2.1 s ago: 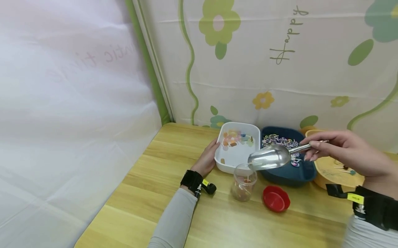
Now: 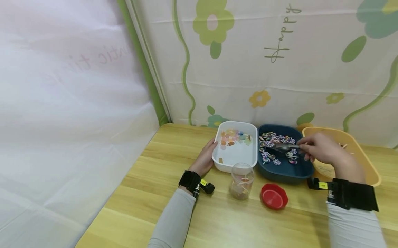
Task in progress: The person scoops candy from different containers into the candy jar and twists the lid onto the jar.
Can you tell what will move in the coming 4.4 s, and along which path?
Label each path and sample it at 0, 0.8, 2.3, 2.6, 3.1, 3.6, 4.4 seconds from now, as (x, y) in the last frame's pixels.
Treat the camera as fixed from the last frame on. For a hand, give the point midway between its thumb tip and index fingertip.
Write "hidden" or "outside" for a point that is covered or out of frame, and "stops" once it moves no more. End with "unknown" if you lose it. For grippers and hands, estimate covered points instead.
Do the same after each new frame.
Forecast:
right hand: (302, 146) (292, 151) (294, 155) (299, 156) (305, 155) (304, 151) (301, 147)

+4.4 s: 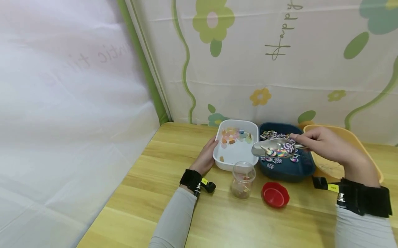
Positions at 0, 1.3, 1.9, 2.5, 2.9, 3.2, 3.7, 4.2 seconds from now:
metal scoop: (278, 147) (277, 162) (277, 162) (278, 163) (279, 163) (294, 155) (315, 152) (302, 153)
right hand: (303, 146) (302, 153) (301, 154) (299, 155) (303, 154) (319, 148) (342, 151) (318, 154)

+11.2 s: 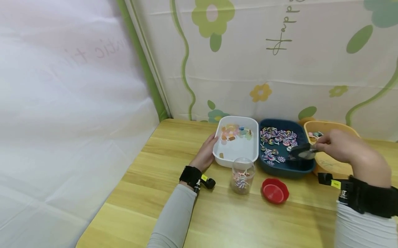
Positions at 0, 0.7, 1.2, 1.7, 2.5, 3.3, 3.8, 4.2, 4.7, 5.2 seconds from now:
metal scoop: (303, 152) (289, 152) (278, 149) (278, 149) (287, 130) (278, 161) stops
right hand: (317, 150) (303, 149) (295, 152) (299, 156) (306, 149) (307, 166) (310, 169) (311, 171) (309, 171) (304, 168)

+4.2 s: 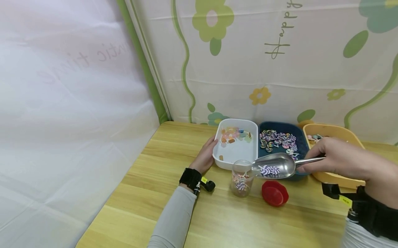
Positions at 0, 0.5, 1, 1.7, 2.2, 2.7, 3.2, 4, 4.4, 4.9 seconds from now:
metal scoop: (279, 166) (281, 166) (279, 165) (281, 163) (301, 149) (301, 149) (292, 145) (292, 146) (290, 142) (279, 142)
right hand: (309, 172) (307, 172) (302, 170) (304, 165) (320, 153) (315, 151) (305, 149) (307, 149) (302, 149) (293, 147)

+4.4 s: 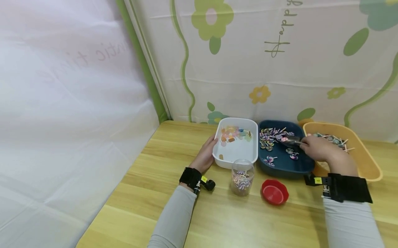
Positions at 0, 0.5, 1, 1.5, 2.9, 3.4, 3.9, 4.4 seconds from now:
metal scoop: (290, 141) (279, 141) (277, 142) (280, 143) (279, 151) (279, 161) stops
right hand: (302, 148) (293, 146) (294, 147) (302, 148) (308, 147) (306, 154) (307, 154) (310, 151)

